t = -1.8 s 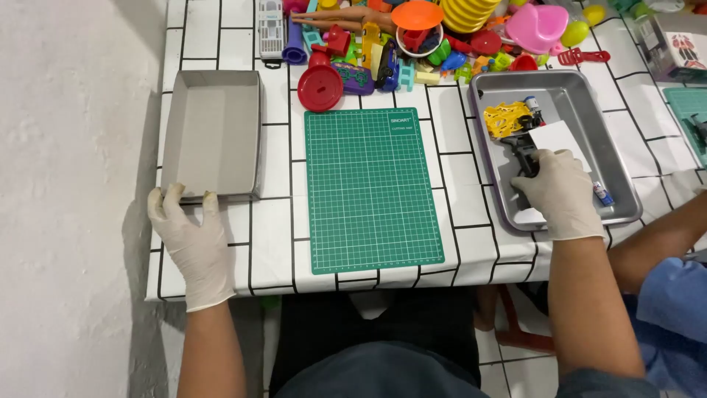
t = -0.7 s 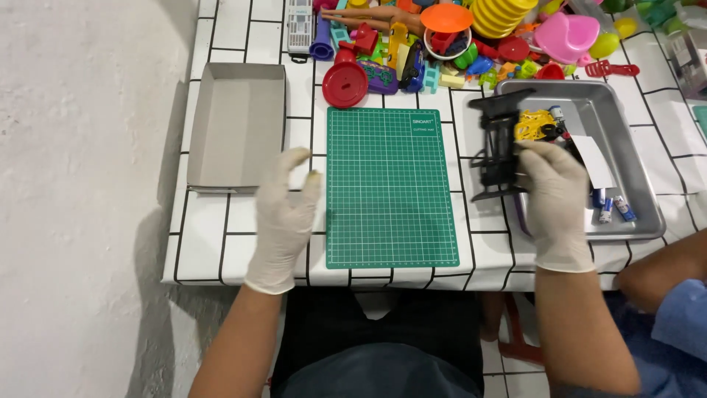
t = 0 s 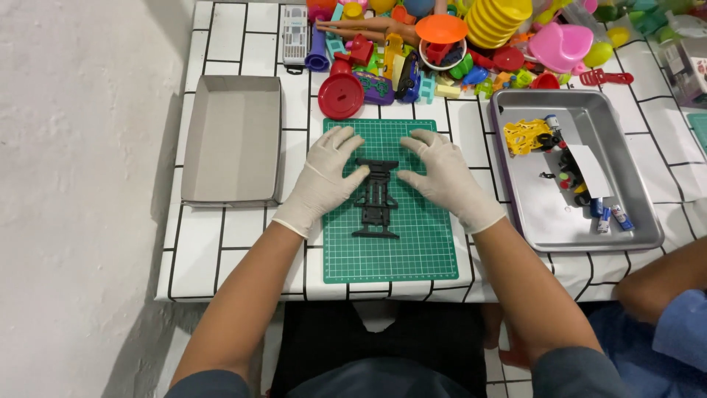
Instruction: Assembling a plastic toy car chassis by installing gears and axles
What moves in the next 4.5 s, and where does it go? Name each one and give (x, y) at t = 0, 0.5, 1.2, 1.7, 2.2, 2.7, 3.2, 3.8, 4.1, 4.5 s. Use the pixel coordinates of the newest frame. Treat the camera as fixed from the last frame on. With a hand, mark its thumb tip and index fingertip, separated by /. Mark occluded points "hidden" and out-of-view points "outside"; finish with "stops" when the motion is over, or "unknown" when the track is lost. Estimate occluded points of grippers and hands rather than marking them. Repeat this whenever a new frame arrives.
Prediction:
black toy car chassis: (376, 199) (382, 189) (382, 189) (384, 185) (385, 173) (383, 169) (381, 170) (377, 169) (378, 173) (376, 175)
black toy wheel with tire: hidden hidden hidden hidden hidden hidden hidden hidden (548, 137) (555, 125)
left hand: (369, 168)/(363, 140) (379, 187)/(364, 150) (378, 179)/(363, 148) (381, 179)/(368, 144) (382, 167)/(371, 133) (378, 161)/(372, 163) (374, 161)/(368, 166) (371, 160)/(360, 161) (373, 154)/(363, 157) (372, 151)/(368, 149)
right hand: (400, 174)/(400, 142) (397, 168)/(392, 149) (402, 161)/(394, 145) (398, 159)/(395, 142) (403, 142)/(404, 130) (404, 138)/(406, 127) (401, 140)/(404, 128) (497, 136)/(502, 119) (545, 148)/(544, 132) (545, 129)/(540, 117)

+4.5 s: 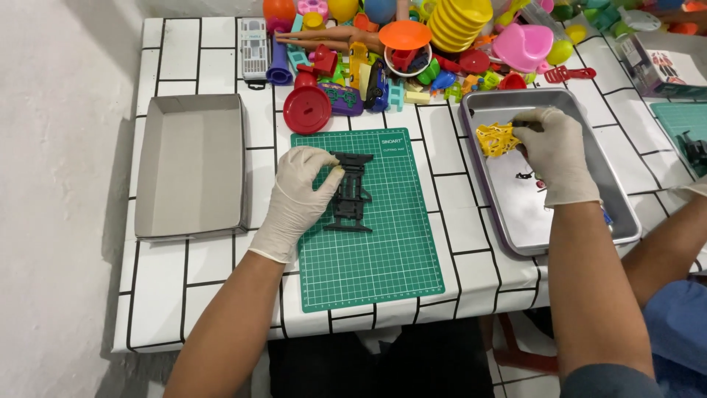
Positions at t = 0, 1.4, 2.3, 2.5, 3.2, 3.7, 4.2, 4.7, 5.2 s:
black toy wheel with tire: (526, 127) (345, 157) (362, 153) (358, 156) (354, 160) (357, 160) (360, 156) (360, 158) (354, 156)
left hand: (341, 169)/(337, 166) (336, 148)/(333, 147) (349, 157)/(345, 139) (354, 159)/(353, 143) (357, 167)/(354, 146) (357, 170)/(354, 147) (358, 162)/(357, 145) (358, 162)/(359, 149) (355, 160)/(351, 146)
right hand: (516, 132)/(510, 120) (353, 175)/(349, 160) (364, 161)/(369, 136) (361, 164)/(362, 141) (352, 170)/(357, 154) (361, 171)/(364, 148) (362, 165)/(366, 148) (362, 166)/(366, 151) (355, 171)/(361, 141)

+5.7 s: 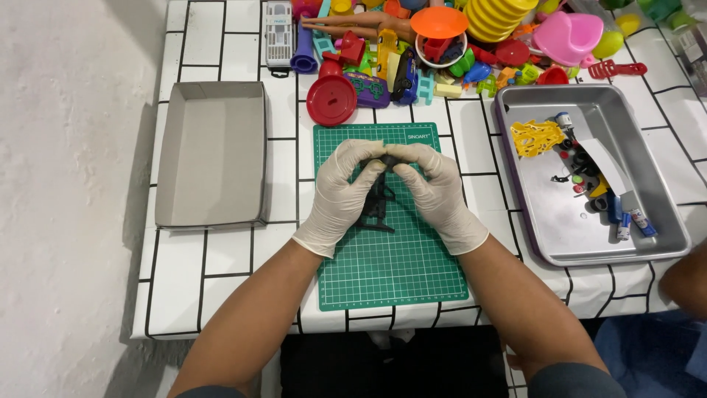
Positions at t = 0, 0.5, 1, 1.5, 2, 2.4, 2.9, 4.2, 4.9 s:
black toy wheel with tire: (389, 160) (390, 159) (397, 149) (415, 161) stops
left hand: (385, 163)/(385, 147) (388, 162)/(385, 154) (387, 160)/(380, 138) (373, 174)/(376, 150) (375, 178)/(378, 148) (378, 181)/(379, 148) (377, 153)/(377, 139) (536, 173)/(538, 165) (529, 176)/(535, 166)
right hand: (389, 163)/(385, 147) (394, 163)/(393, 150) (398, 153)/(398, 142) (419, 175)/(417, 155) (417, 169)/(405, 152) (416, 168)/(406, 152) (491, 129)/(490, 123) (600, 156)/(584, 147) (582, 153)/(577, 151)

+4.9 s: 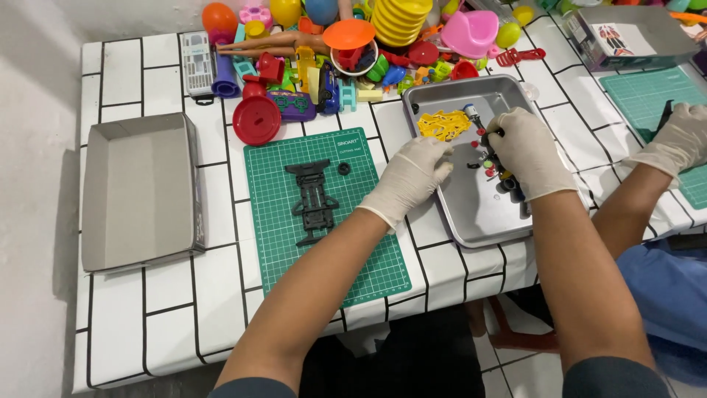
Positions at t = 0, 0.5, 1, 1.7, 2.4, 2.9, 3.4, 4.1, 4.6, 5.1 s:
black toy wheel with tire: (492, 135) (367, 123) (310, 153) (309, 149) (314, 155) (315, 155) (319, 152) (342, 153) stops
left hand: (447, 166)/(452, 156) (340, 133)/(334, 114) (303, 156)/(297, 141) (306, 156)/(302, 140) (311, 161)/(307, 144) (311, 157)/(309, 144) (295, 151)/(292, 140) (285, 149)/(291, 138) (310, 155)/(310, 147) (422, 185)/(417, 177)
right hand: (495, 138)/(491, 136) (355, 132)/(359, 107) (312, 157)/(313, 139) (311, 158)/(316, 142) (315, 164)/(318, 143) (316, 161)/(320, 151) (311, 166)/(315, 131) (352, 154)/(345, 149) (367, 155)/(357, 142) (504, 162)/(500, 156)

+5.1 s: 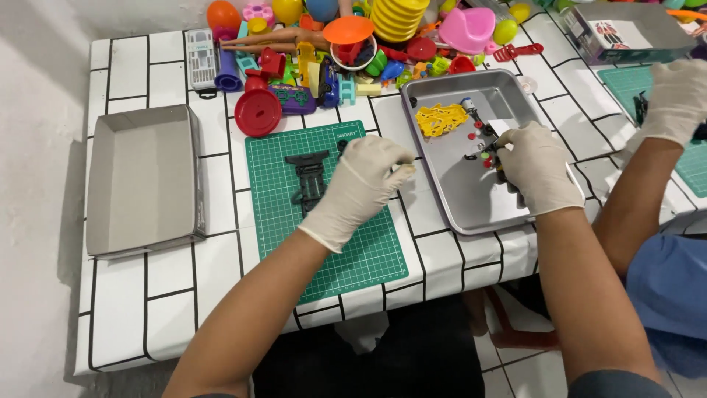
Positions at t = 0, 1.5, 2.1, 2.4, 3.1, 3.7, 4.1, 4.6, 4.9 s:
black toy wheel with tire: (497, 147) (515, 155) (436, 130) (342, 132) (315, 148) (309, 143) (313, 146) (315, 151) (317, 151)
left hand: (418, 173)/(413, 167) (473, 135)/(475, 134) (400, 103)/(403, 84) (301, 143)/(301, 128) (305, 149)/(309, 138) (313, 151)/(303, 132) (313, 153)/(305, 133) (315, 157)/(311, 142) (317, 154)/(313, 142)
right hand: (500, 155)/(497, 149) (520, 153)/(516, 153) (431, 130)/(440, 114) (341, 136)/(339, 121) (315, 157)/(318, 134) (312, 156)/(313, 134) (317, 152)/(318, 136) (320, 155)/(319, 146) (323, 155)/(322, 151)

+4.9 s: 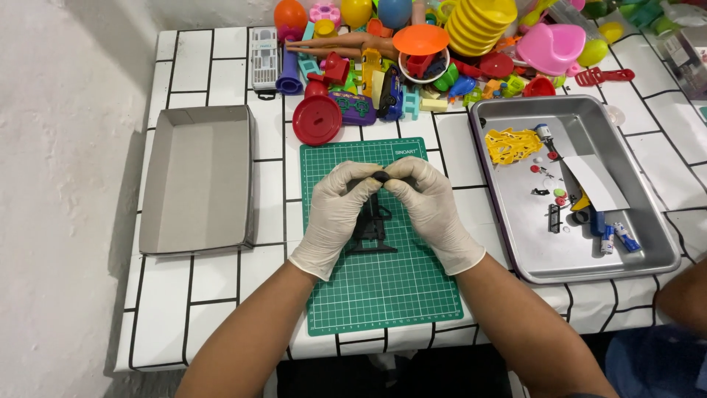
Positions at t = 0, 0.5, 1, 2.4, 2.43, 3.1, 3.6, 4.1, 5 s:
black toy wheel with tire: (381, 176) (393, 165) (416, 170) (413, 169) (413, 169) (413, 169) (413, 169) (413, 169) hidden
small black wheel hub: (482, 122) (482, 122) (482, 122) (479, 116) (479, 117) (600, 131) (566, 170) (536, 205) (379, 164)
black rubber tire: (581, 217) (581, 217) (581, 217) (581, 217) (581, 217) (581, 217) (581, 213) (554, 207) (401, 163)
left hand: (381, 180)/(379, 166) (375, 173)/(379, 158) (340, 159)/(340, 140) (382, 173)/(377, 147) (382, 174)/(377, 148) (392, 184)/(396, 180) (497, 226)/(499, 217) (532, 221)/(528, 195) (367, 156)/(374, 149)
right hand: (386, 179)/(384, 173) (394, 168)/(393, 156) (415, 180)/(413, 159) (486, 123)/(473, 115) (486, 123)/(474, 116) (605, 140)/(588, 128) (581, 221)/(583, 209) (533, 216)/(538, 191) (394, 168)/(399, 147)

